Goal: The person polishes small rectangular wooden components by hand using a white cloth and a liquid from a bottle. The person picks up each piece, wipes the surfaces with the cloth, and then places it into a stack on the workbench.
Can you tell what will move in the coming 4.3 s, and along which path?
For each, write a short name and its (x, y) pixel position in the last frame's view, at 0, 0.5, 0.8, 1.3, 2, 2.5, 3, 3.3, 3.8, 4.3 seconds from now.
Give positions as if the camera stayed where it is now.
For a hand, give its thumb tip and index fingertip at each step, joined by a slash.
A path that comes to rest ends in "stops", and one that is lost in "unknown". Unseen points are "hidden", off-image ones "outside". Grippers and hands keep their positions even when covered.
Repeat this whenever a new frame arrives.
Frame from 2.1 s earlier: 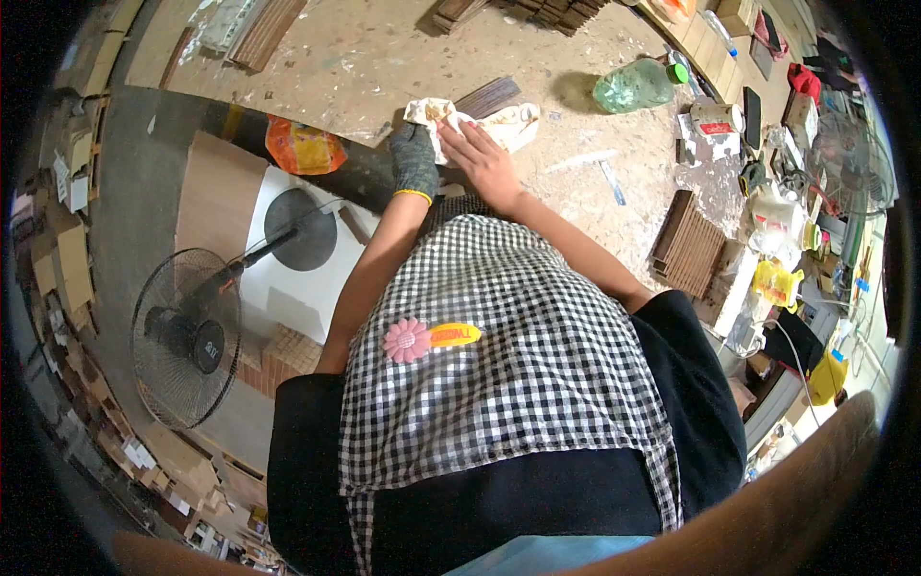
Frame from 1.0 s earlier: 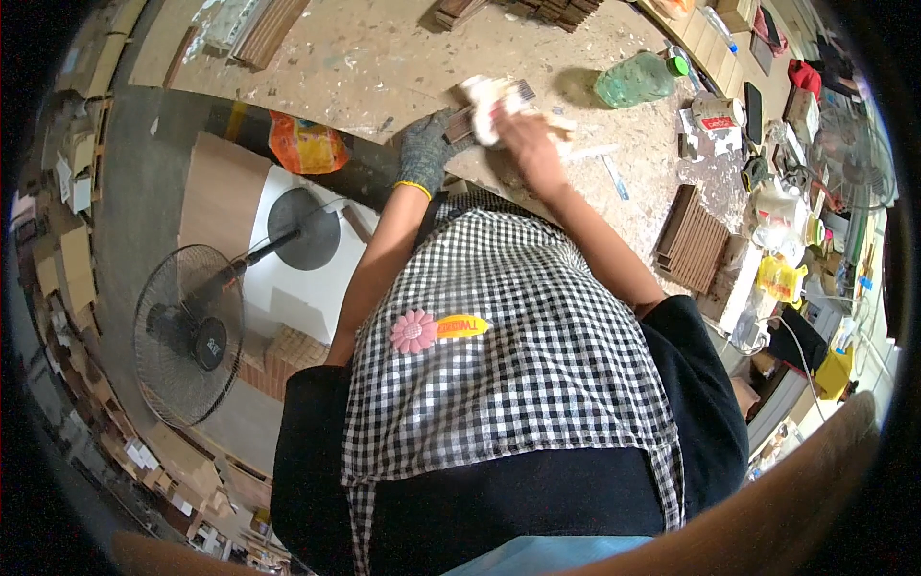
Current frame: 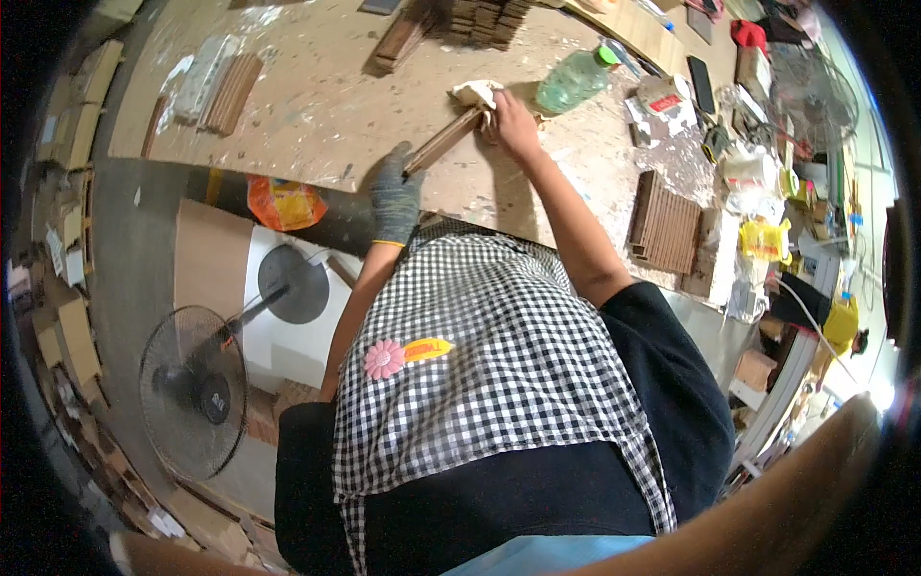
white cloth: (478, 98) (512, 165) stops
dark brown wooden slat piece: (443, 140) (413, 138) (402, 145) (405, 140) (402, 142) (418, 137) (410, 139) (404, 151) (415, 146) (410, 146)
small wedge-shaped applicator block: (640, 134) (636, 133) (543, 140) (422, 151) (426, 141) (405, 142) (458, 109) (478, 115) (404, 170) (477, 114)
left hand: (423, 173)/(405, 147) (398, 169)/(384, 155) (395, 180)/(380, 161) (391, 179)/(379, 157) (387, 173)/(378, 158) (400, 169)/(389, 151) (398, 175)/(383, 157) (384, 175)/(371, 158) (380, 188)/(376, 160) (392, 176)/(382, 161)
right hand: (490, 112)/(490, 100) (637, 132)/(651, 124) (550, 154)/(552, 128) (434, 170)/(420, 144) (435, 160)/(429, 129) (421, 155)/(397, 134) (467, 119)/(470, 96) (475, 129)/(482, 107) (430, 186)/(407, 161) (479, 128)/(479, 105)

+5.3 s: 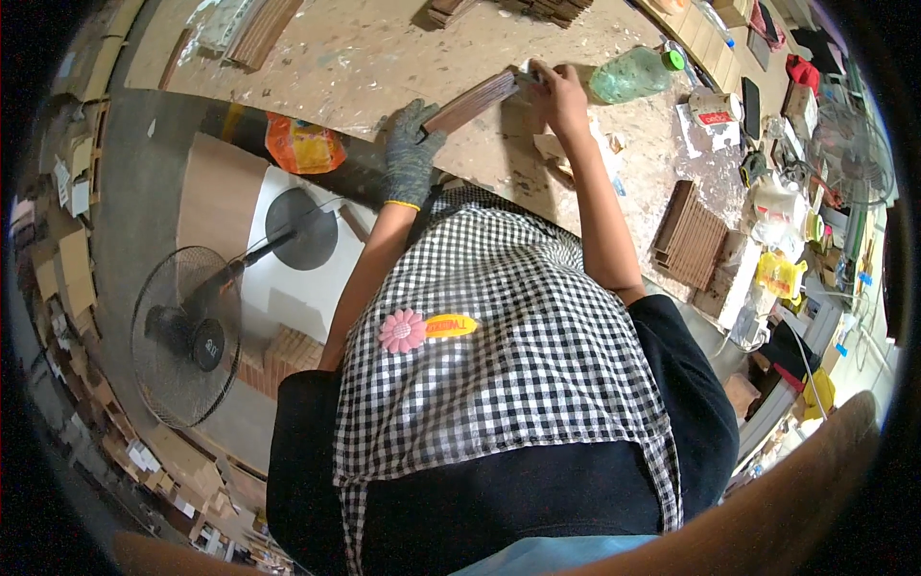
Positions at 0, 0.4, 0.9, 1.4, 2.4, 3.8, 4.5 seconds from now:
dark brown wooden slat piece: (472, 102) (466, 105) (471, 105) (476, 100) (468, 104) outside outside
small wedge-shaped applicator block: (531, 76) (455, 110) (531, 84) (528, 81) (664, 139) (697, 145) (681, 142)
left hand: (445, 135)/(434, 112) (441, 132)/(422, 102) (447, 133)/(428, 104) (450, 132)/(441, 112) (421, 112)/(429, 105) outside (576, 93)/(580, 66)
right hand: (541, 91)/(531, 63) (486, 118)/(457, 93) (534, 101)/(531, 74) (543, 92)/(538, 71) (644, 129)/(660, 122) (590, 145)/(596, 134) (677, 137)/(681, 133)

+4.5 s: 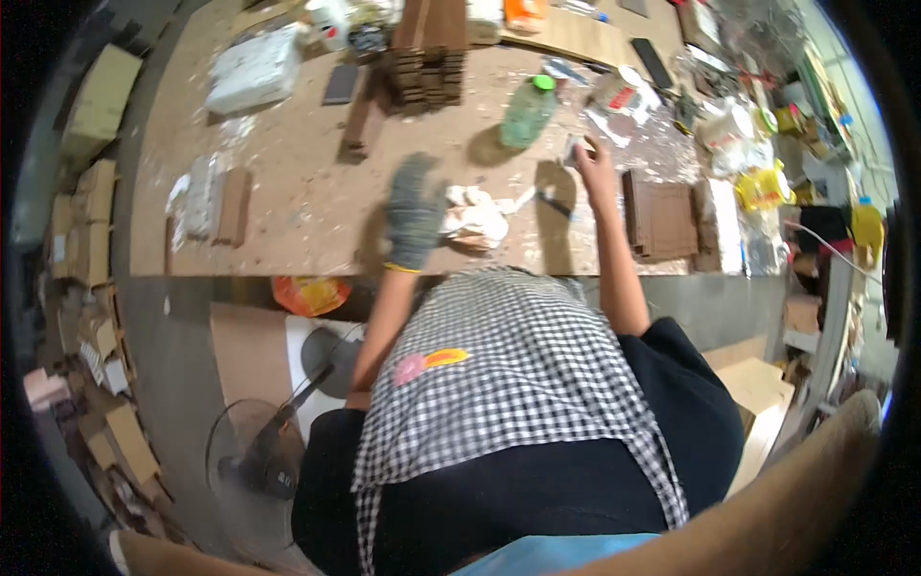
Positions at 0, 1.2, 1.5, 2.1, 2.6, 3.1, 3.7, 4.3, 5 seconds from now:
small wedge-shaped applicator block: (577, 151) (522, 186) (611, 112) (630, 58) (642, 55) (650, 52) (659, 65) (621, 161) (592, 159)
white paper cup with red label: (619, 91) (602, 87) (591, 144) (591, 144) (591, 144) (591, 144) (591, 144) (603, 143) (632, 73)
left hand: (444, 183)/(434, 160) (512, 213)/(494, 187) (589, 143)/(571, 124) (610, 86)/(592, 62) (628, 76)/(607, 61) (634, 75)/(613, 56) (638, 89)/(617, 66) (595, 191)/(571, 167) (566, 190)/(539, 163)
right hand: (576, 146)/(583, 138) (622, 93)/(639, 68) (627, 110)/(631, 93) (650, 74)/(651, 73) (662, 88)/(657, 88) (676, 88)/(673, 90) (668, 84)/(670, 88) (625, 157)/(628, 105) (618, 144)/(611, 131)

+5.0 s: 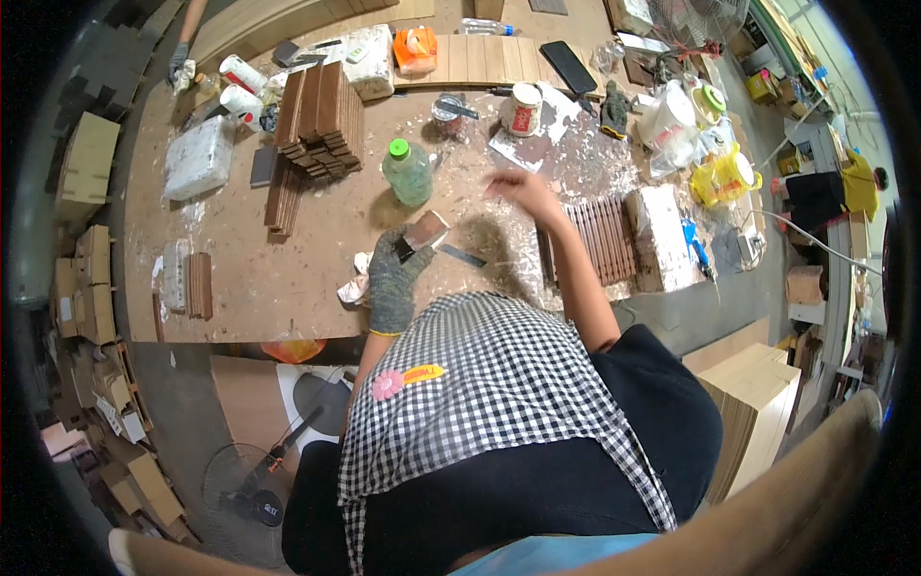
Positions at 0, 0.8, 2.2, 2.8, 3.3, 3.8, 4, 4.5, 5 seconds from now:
dark brown wooden slat piece: (282, 196) (294, 176) (439, 229) (446, 232) stops
small wedge-shaped applicator block: (424, 232) (493, 226) (493, 183) (482, 181) (485, 182) (486, 180) (489, 176) (485, 177) (523, 155)
left hand: (429, 251)/(409, 229) (278, 202)/(265, 196) (411, 244)/(429, 243) (415, 242)/(431, 244) (414, 236)/(438, 247) (416, 240)/(435, 245) (418, 240)/(435, 246) (435, 256)/(441, 250) (413, 251)/(433, 253)
right hand: (493, 193)/(489, 180) (491, 229)/(478, 224) (489, 200)/(492, 169) (485, 192)/(480, 166) (490, 194)/(483, 166) (492, 191)/(486, 165) (493, 189)/(487, 162) (491, 187)/(479, 165) (528, 171)/(526, 147)

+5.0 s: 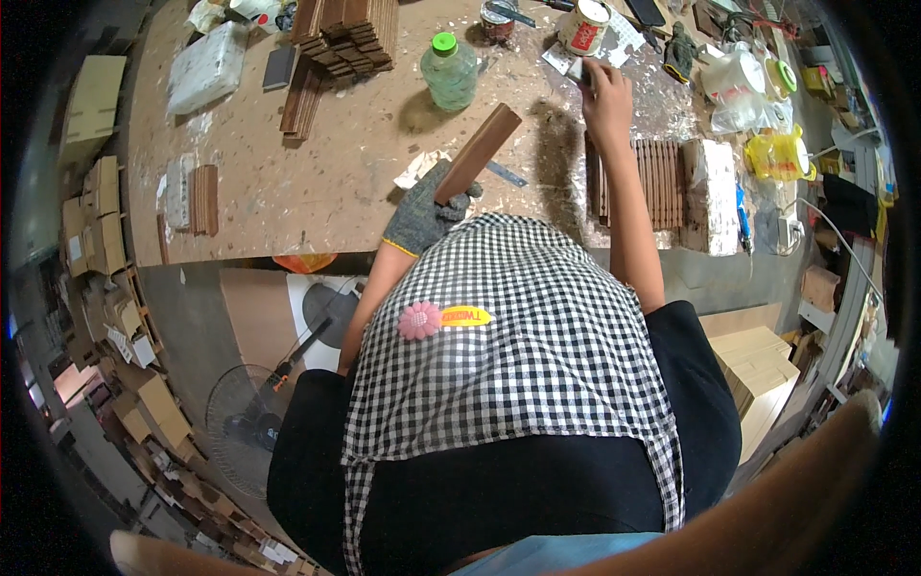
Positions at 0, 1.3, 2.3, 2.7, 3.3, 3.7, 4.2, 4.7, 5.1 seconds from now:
white cloth: (419, 170) (340, 206) (296, 223) (292, 249) (339, 193) (335, 209) (320, 246) (321, 230) (327, 220)
dark brown wooden slat piece: (478, 153) (364, 231) (350, 240) (331, 232) (282, 81) (297, 95) stops
small wedge-shaped applicator block: (578, 71) (562, 93) stops
bundle of brown wooden slats: (204, 199) (204, 199) (204, 199) (204, 199) (204, 199) (204, 199) (200, 201) (199, 205) (296, 195)
left hand: (442, 167)/(465, 170) (320, 271)/(338, 263) (316, 279)/(309, 263) (293, 274)/(294, 243) (252, 128)/(234, 116) (261, 133)/(234, 118) (191, 234)/(165, 241) (195, 236)/(169, 240) (263, 239)/(264, 228)
right hand: (586, 89)/(587, 62) (323, 193)/(330, 186) (305, 219)/(289, 205) (301, 238)/(282, 231) (352, 202)/(341, 176) (347, 224)/(331, 198) (334, 255)/(310, 232) (338, 235)/(323, 215) (338, 246)/(315, 186)

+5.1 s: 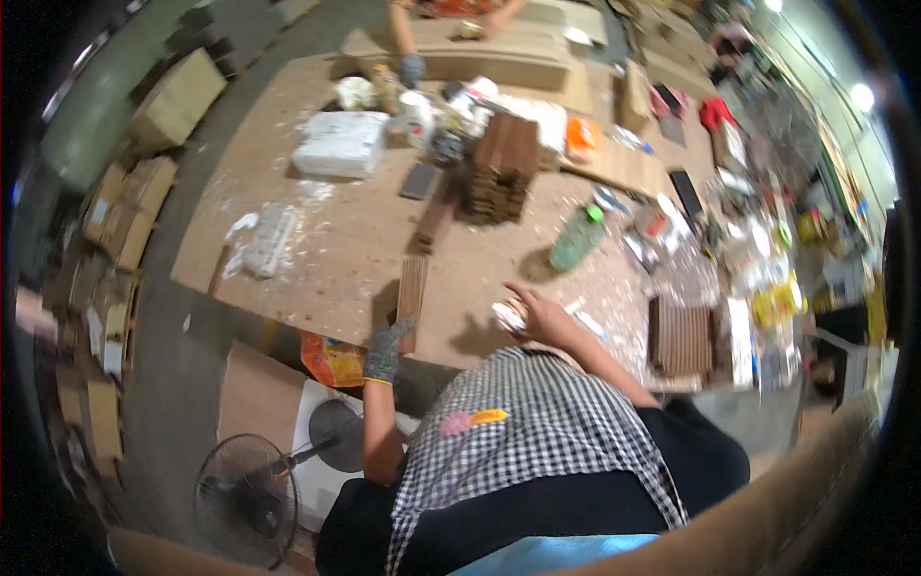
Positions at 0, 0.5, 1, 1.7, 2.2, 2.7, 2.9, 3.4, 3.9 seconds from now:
white cloth: (509, 314) (511, 304) (511, 272) (479, 302) (572, 220) (625, 259) (609, 285) (516, 237) (441, 323)
bundle of brown wooden slats: (412, 300) (471, 287) (483, 297) (490, 293) (486, 302) (476, 306) stops
green plastic bottle: (576, 239) (576, 239) (576, 239) (576, 239) (565, 246) (598, 231) (631, 224) (568, 259) (568, 259)
left hand: (405, 318)/(400, 311) (482, 303)/(470, 306) (499, 329)/(474, 306) (494, 329)/(478, 307) (491, 339)/(464, 312) (473, 343)/(447, 321) (465, 350)/(437, 328) (467, 338)/(451, 324) (461, 339)/(444, 326)
right hand: (511, 337)/(508, 285) (502, 307)/(506, 290) (512, 291)/(520, 270) (480, 312)/(470, 295) (572, 226)/(578, 211) (631, 243)/(625, 231) (616, 257)/(605, 250) (513, 257)/(519, 242) (445, 326)/(440, 322)

